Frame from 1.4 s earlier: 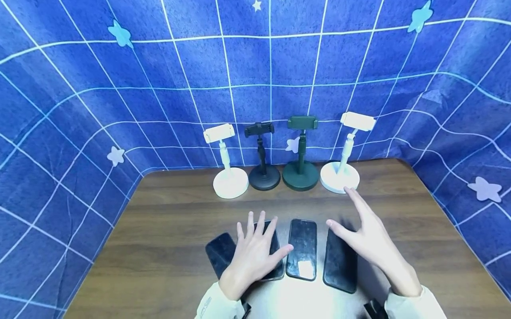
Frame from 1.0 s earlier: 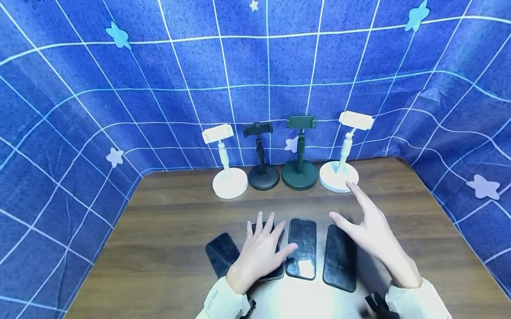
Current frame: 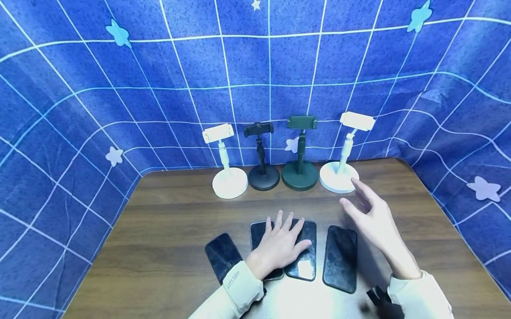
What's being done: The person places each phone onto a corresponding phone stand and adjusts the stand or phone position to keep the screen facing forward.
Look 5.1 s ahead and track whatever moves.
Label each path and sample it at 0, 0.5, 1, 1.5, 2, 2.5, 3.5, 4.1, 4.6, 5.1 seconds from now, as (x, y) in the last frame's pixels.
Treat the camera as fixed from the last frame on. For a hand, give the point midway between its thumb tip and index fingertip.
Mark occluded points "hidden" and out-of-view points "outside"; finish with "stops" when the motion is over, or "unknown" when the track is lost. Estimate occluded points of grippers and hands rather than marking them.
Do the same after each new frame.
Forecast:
left hand: (301, 229) (304, 221) (312, 214) (321, 209) (326, 205) (326, 201) (333, 197) (336, 194) (335, 192) (332, 191)
right hand: (342, 188) (343, 181) (343, 173) (349, 165) (351, 158) (350, 150) (345, 144) (343, 142) (340, 143) (339, 148)

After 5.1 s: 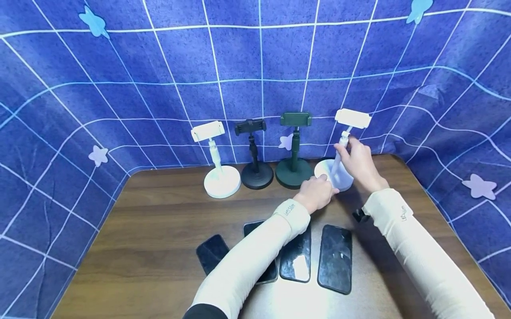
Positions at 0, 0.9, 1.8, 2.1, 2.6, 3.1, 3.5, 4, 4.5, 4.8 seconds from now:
white phone stand: (341, 150) (342, 155) (344, 162) (344, 165) (345, 167) (344, 170) stops
left hand: (327, 190) (326, 187) (327, 195) (328, 198) (330, 202) (330, 206) (328, 208) stops
right hand: (334, 146) (335, 153) (336, 161) (336, 164) (337, 168) (338, 173) stops

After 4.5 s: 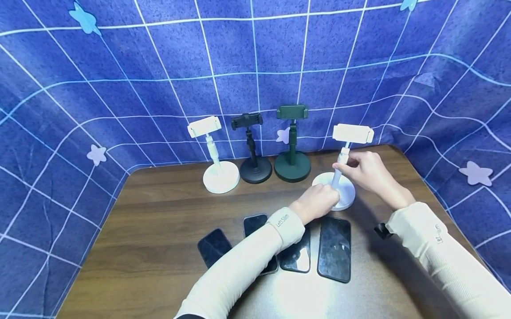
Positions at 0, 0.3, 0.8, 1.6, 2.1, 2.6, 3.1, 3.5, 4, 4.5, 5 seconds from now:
left hand: (326, 202) (325, 202) (325, 204) (328, 205) (328, 206) (326, 209) (326, 212) (327, 221) (320, 251) (317, 262) (318, 265)
right hand: (335, 168) (334, 168) (334, 168) (335, 170) (334, 172) (333, 173) (334, 174) (334, 176) (346, 208) (337, 225) (337, 224)

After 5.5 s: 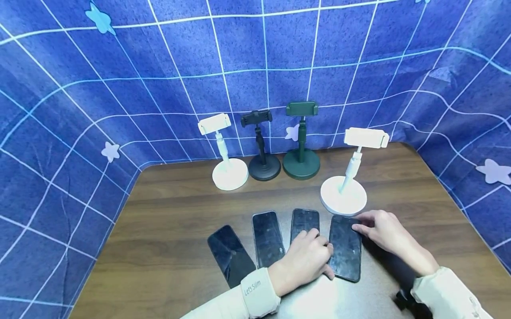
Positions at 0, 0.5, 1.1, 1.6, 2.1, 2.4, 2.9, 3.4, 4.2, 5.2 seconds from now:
large black smartphone: (345, 248) (344, 247) (344, 244) (347, 228) (347, 216) (346, 217) (344, 211) (343, 197) (346, 179) (354, 168)
left hand: (327, 264) (325, 265) (326, 258) (329, 236) (333, 233) (333, 236) (330, 231) (332, 216) (334, 197) (328, 188)
right hand: (349, 224) (349, 221) (344, 215) (353, 198) (353, 188) (352, 188) (349, 185) (346, 195) (344, 201) (351, 192)

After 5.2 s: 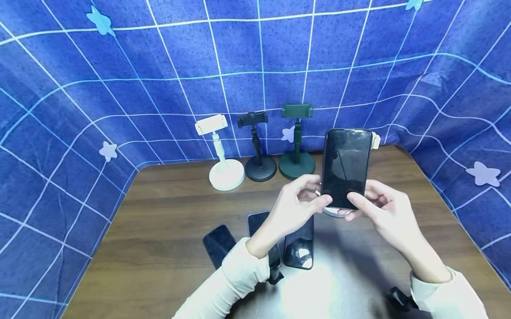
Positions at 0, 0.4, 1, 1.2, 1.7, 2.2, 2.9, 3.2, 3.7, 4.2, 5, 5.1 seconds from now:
large black smartphone: (346, 168) (355, 163) (369, 146) (371, 141) (369, 139) (368, 138) (367, 137) (366, 137) stops
left hand: (321, 188) (324, 182) (320, 162) (325, 151) (335, 138) (340, 134) stops
right hand: (343, 192) (354, 185) (363, 170) (364, 165) (362, 160) stops

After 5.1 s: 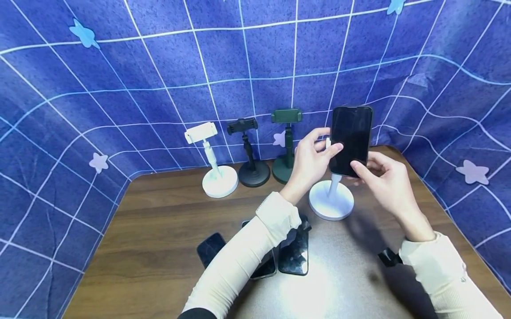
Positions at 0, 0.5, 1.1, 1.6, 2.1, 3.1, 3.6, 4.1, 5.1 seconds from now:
right hand: (348, 161) (365, 150) (358, 143) (361, 144) (360, 145) (363, 149) (365, 147) (356, 150) (354, 150)

